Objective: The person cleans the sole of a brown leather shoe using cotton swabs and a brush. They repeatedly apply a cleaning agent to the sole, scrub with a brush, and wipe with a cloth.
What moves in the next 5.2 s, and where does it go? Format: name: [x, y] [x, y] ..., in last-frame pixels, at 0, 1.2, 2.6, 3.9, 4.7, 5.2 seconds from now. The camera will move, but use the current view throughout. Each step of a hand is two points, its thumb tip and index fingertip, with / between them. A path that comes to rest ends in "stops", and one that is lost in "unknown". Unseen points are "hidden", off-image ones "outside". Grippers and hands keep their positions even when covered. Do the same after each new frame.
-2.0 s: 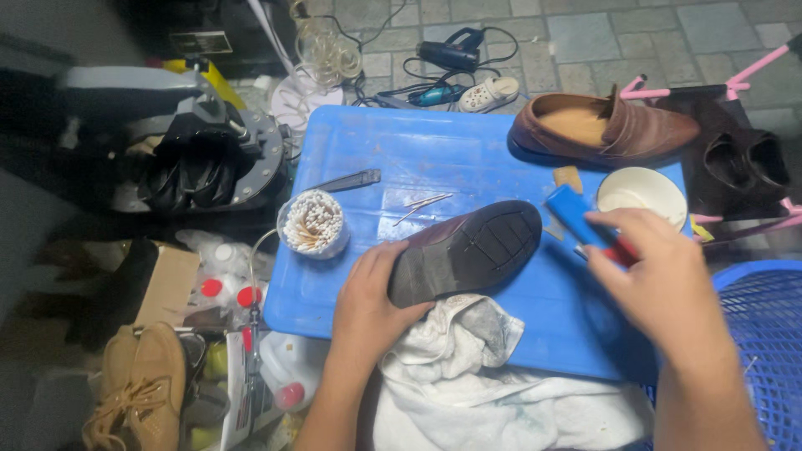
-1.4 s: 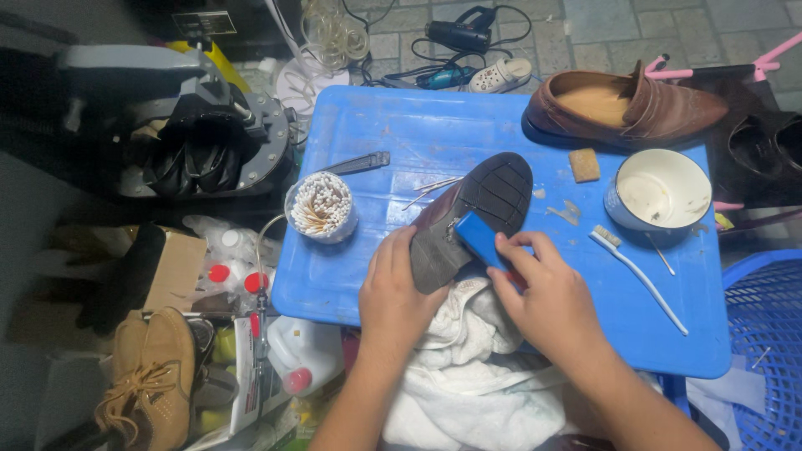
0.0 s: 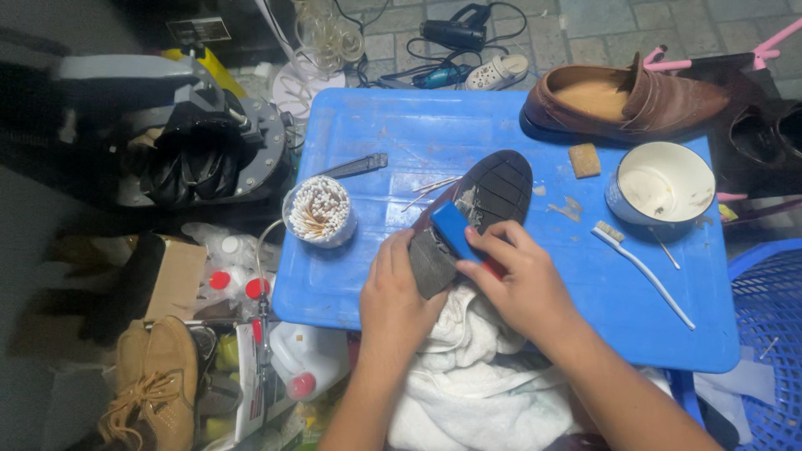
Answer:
blue and red scrub brush: [461, 238] [442, 228] [480, 233] [463, 257] [463, 254] [480, 272]
left hand: [448, 288]/[408, 230] [445, 286]/[410, 233] [450, 288]/[383, 220] [442, 287]/[401, 233] stops
right hand: [464, 266]/[470, 233] [451, 260]/[452, 230] [485, 263]/[488, 229] [473, 296]/[473, 260] [477, 292]/[475, 258] [495, 305]/[493, 271]

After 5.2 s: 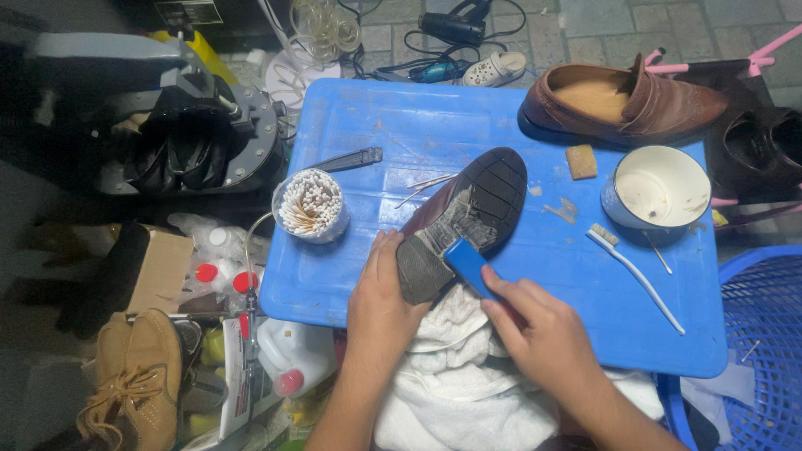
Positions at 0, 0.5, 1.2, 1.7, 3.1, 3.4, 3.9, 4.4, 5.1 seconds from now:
blue and red scrub brush: [474, 271] [492, 259] [460, 242] [463, 244] [446, 234] [462, 264] [446, 245] [440, 235] [482, 254]
right hand: [488, 304]/[487, 270] [501, 291]/[505, 260] [469, 276]/[470, 242] [478, 274]/[477, 242] [463, 265]/[457, 237] [480, 301]/[473, 270] [462, 281]/[456, 252] [461, 268]/[453, 240] [496, 284]/[499, 254]

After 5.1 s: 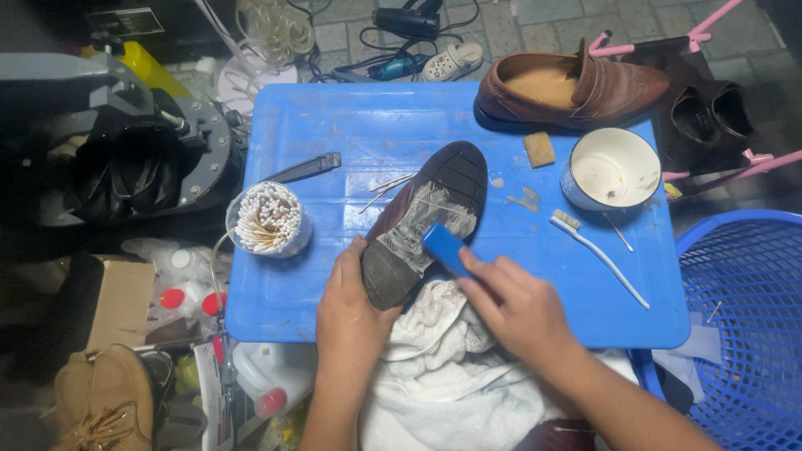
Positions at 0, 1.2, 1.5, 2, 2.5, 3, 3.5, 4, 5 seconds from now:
blue and red scrub brush: [450, 252] [399, 233] [433, 280] [431, 277] [432, 266] [474, 212] [466, 204] [634, 159] [421, 262]
right hand: [465, 281]/[467, 250] [415, 273]/[413, 240] [444, 316]/[442, 280] [441, 314]/[437, 278] [448, 296]/[443, 263] [474, 241]/[476, 210] [471, 231]/[473, 199] [635, 181]/[653, 160] [435, 293]/[437, 261]

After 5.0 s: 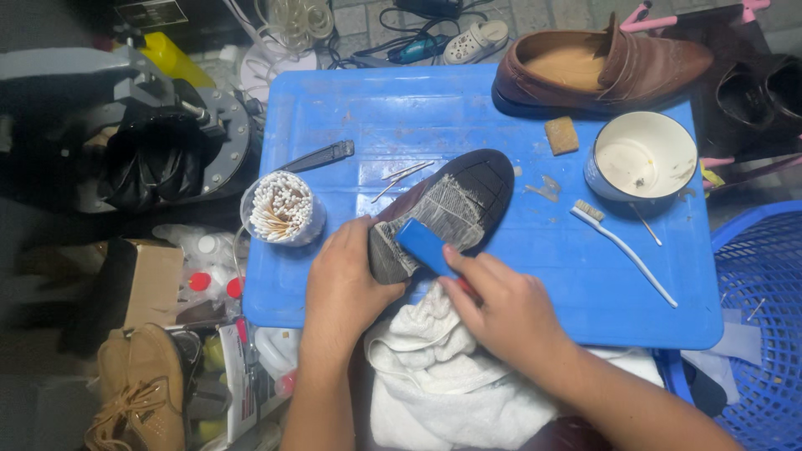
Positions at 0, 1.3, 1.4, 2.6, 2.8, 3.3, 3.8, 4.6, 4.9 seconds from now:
brown leather shoe with black sole: [442, 213] [442, 213] [443, 212] [442, 210] [441, 211] [444, 211] [442, 218] [410, 217] [411, 219]
blue and red scrub brush: [431, 251] [439, 233] [422, 226] [426, 234] [433, 272] [417, 247] [582, 213] [592, 240] [595, 246]
left hand: [403, 283]/[374, 221] [401, 286]/[372, 223] [402, 287]/[371, 225] [401, 285]/[370, 227] [405, 286]/[371, 228] [404, 287]/[373, 226] [408, 288]/[374, 223] [384, 285]/[346, 228] [386, 289]/[343, 225]
right hand: [445, 283]/[448, 250] [446, 269]/[450, 237] [428, 270]/[435, 237] [433, 271]/[438, 241] [445, 309]/[446, 279] [427, 288]/[430, 259] [585, 244]/[602, 210] [609, 259]/[608, 240] [458, 294]/[495, 298]

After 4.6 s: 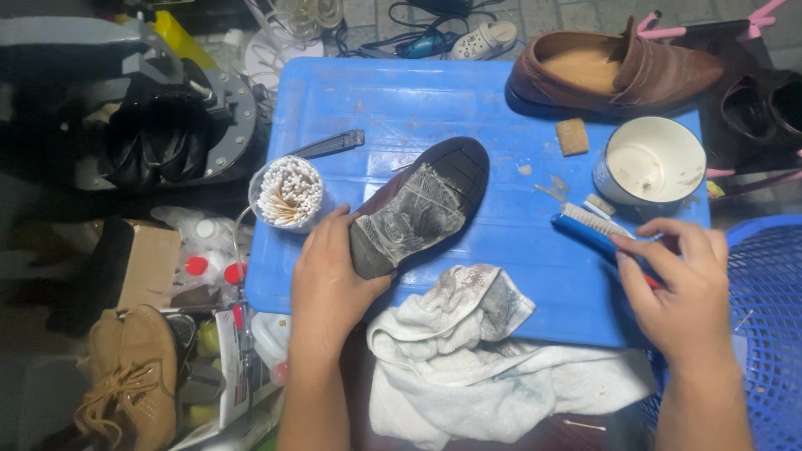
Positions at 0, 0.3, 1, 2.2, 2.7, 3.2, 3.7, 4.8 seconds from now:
stained white cloth: [470, 361] [457, 361] [469, 295] [443, 325] [450, 333] [468, 320] [456, 315] [471, 333]
left hand: [389, 273]/[355, 214] [391, 278]/[353, 211] [389, 279]/[350, 213] [385, 278]/[310, 189] [388, 286]/[315, 187] [386, 289]/[327, 193] [384, 286]/[320, 189] [381, 293]/[333, 188]
right hand: [615, 257]/[615, 238] [462, 286]/[497, 293] [540, 155]/[540, 157] [368, 234]/[358, 208] [408, 294]/[390, 277] [439, 239]/[428, 193] [407, 260]/[381, 225] [447, 292]/[423, 270]

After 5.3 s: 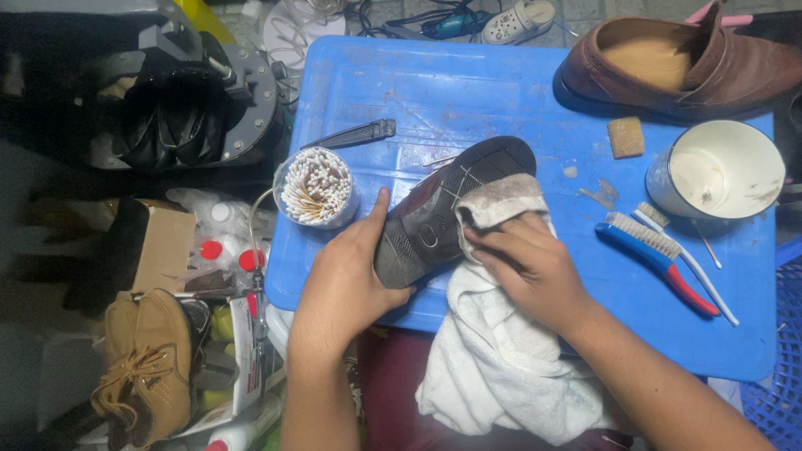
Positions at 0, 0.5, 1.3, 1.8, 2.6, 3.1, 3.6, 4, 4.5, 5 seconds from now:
brown leather shoe with black sole: [449, 210] [451, 205] [444, 213] [454, 208] [474, 225] [475, 219] [479, 215] [471, 219] [479, 217] [478, 217]
stained white cloth: [504, 338] [492, 350] [504, 331] [500, 336] [509, 347] stops
cotton swab: hidden hidden hidden hidden [466, 149] [446, 156] [475, 116] [509, 128] [555, 145] [519, 254]
cotton swab: hidden hidden hidden hidden [427, 172] [427, 172] [467, 134] [513, 168] [537, 177] [554, 229]
left hand: [405, 295]/[380, 186] [404, 294]/[381, 196] [404, 291]/[388, 209] [407, 295]/[393, 211] [412, 300]/[403, 201] [453, 278]/[427, 198] stops
right hand: [479, 259]/[474, 239] [442, 286]/[437, 271] [480, 223]/[470, 166] [484, 279]/[484, 255] [632, 228]/[640, 220] [474, 157]/[472, 144] [497, 130]/[485, 100] [519, 178]/[521, 170] [560, 153]/[555, 143] [527, 269]/[529, 262]

